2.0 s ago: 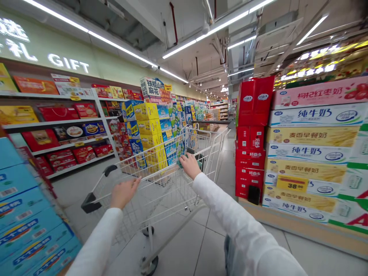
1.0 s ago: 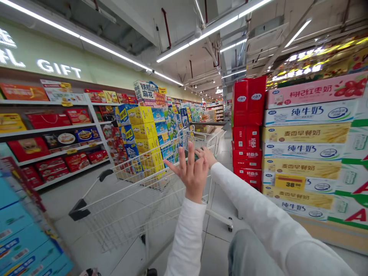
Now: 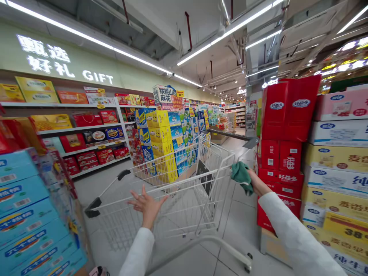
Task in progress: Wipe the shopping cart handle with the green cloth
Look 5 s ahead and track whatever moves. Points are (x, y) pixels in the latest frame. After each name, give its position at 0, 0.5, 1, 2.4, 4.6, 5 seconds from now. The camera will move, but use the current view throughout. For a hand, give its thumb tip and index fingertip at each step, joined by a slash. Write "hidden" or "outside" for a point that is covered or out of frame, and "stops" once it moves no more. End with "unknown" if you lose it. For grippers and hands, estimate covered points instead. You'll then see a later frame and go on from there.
white wire shopping cart: (175, 195) (173, 194) hidden (140, 202) (150, 197) (152, 196)
green cloth: (241, 176) (208, 210) (247, 194) (156, 188) (210, 180) (208, 187)
left hand: (167, 194)/(142, 187) (150, 187)/(146, 178) unknown
right hand: (238, 168)/(236, 170) (207, 202)/(204, 186) (249, 188)/(243, 176) (160, 193)/(153, 188) (202, 169)/(206, 173) (198, 173)/(201, 178)

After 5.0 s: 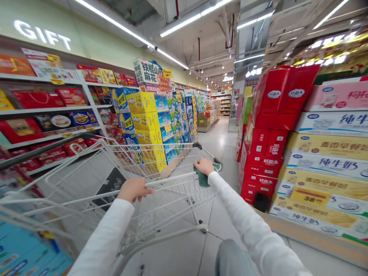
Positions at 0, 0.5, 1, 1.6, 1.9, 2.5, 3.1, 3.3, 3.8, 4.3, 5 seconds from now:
white wire shopping cart: (147, 192) (148, 190) (151, 189) (156, 189) (159, 188) (160, 188) (155, 180) (156, 178) (159, 184) (161, 186) (162, 189)
green cloth: (204, 176) (210, 175) (192, 178) (173, 185) (178, 182) (177, 182) (146, 191) (163, 188) (211, 173) (201, 178) (195, 179)
left hand: (153, 192)/(142, 198) (155, 189)/(141, 196) (159, 187)/(144, 194) (159, 187)/(151, 191) (127, 202)/(122, 194) (132, 199)/(126, 193) (138, 194)/(134, 188) (141, 194)/(132, 192) (139, 195)/(130, 194) unknown
right hand: (193, 162)/(196, 167) (206, 160)/(207, 164) (187, 163)/(190, 168) (166, 167)/(169, 172) (170, 166)/(173, 171) (173, 166)/(176, 170) (132, 177)/(139, 176) (151, 174)/(158, 173) (207, 160)/(208, 164) (195, 164)/(196, 167) (185, 179)/(187, 172)

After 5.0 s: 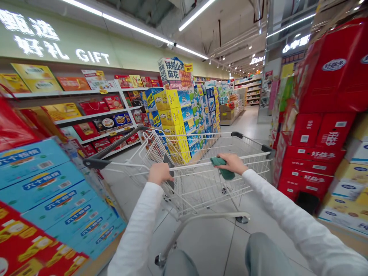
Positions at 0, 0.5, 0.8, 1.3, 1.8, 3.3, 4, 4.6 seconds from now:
green cloth: (224, 168) (212, 172) (177, 179) (205, 166) (180, 168) (268, 161) (249, 168) (225, 174)
left hand: (173, 180)/(167, 172) (172, 180)/(166, 173) (172, 180)/(168, 174) (172, 181)/(167, 172) (173, 181)/(168, 173) (168, 178)/(162, 176) (179, 174)/(165, 177) (174, 164)/(166, 173)
right hand: (213, 167)/(216, 161) (199, 168)/(198, 164) (173, 171)/(168, 163) (203, 144)/(202, 148) (175, 157)/(175, 154) (269, 160)/(280, 156) (252, 163)/(255, 162) (227, 169)/(229, 168)

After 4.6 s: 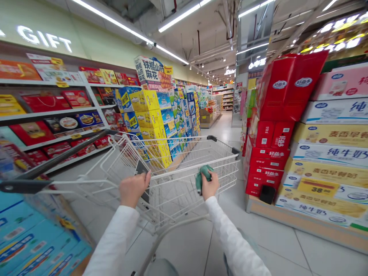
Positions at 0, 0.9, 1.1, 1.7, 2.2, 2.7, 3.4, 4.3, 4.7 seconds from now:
white wire shopping cart: (164, 180) (165, 182) (166, 182) (169, 181) (175, 183) (175, 181) (173, 178) stops
green cloth: (202, 178) (156, 207) (163, 195) (175, 196) (186, 198) (194, 181) (205, 186) (218, 177) (226, 170)
left hand: (150, 173)/(142, 182) (146, 170)/(142, 178) (146, 170)/(143, 177) (146, 168)/(141, 174) (147, 167)/(143, 173) (145, 166)/(140, 173) (143, 166)/(137, 172) stops
right hand: (204, 173)/(206, 171) (163, 199)/(157, 194) (164, 202)/(158, 196) (176, 195)/(171, 190) (188, 191)/(182, 188) (196, 186)/(191, 184) (206, 181)/(204, 178) (223, 171)/(222, 169) (229, 168)/(228, 165)

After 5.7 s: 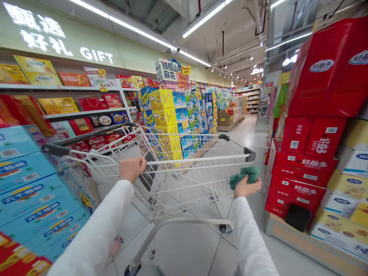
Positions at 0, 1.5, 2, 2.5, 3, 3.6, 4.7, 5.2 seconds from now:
white wire shopping cart: (173, 176) (177, 178) (179, 179) (182, 180) (183, 181) (175, 178) (172, 177) (170, 176)
green cloth: (243, 177) (199, 185) (186, 182) (172, 182) (167, 195) (171, 193) (188, 184) (195, 182)
left hand: (144, 159)/(140, 164) (152, 159)/(149, 165) (153, 159)/(150, 165) (155, 159)/(153, 164) (157, 159)/(154, 165) (150, 159)/(147, 166) (144, 159)/(141, 165) (143, 159)/(141, 166)
right hand: (244, 176)/(251, 174) (201, 190)/(199, 181) (191, 189)/(188, 181) (180, 192)/(173, 182) (175, 199)/(169, 192) (181, 201)/(168, 186) (196, 195)/(186, 181) (204, 190)/(196, 176)

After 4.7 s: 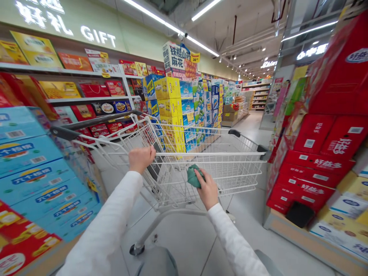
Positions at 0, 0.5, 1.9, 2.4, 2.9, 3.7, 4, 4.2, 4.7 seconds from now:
green cloth: (194, 176) (202, 174) (194, 177) (231, 167) (214, 168) (208, 169) (211, 172) (209, 172) (208, 172)
right hand: (202, 187)/(193, 172) (211, 182)/(204, 168) (195, 177)/(199, 172) (226, 165)/(232, 168) (217, 169)/(225, 166) (204, 175)/(206, 170) (209, 177)/(210, 173) (208, 175)/(210, 173) (208, 175)/(213, 167)

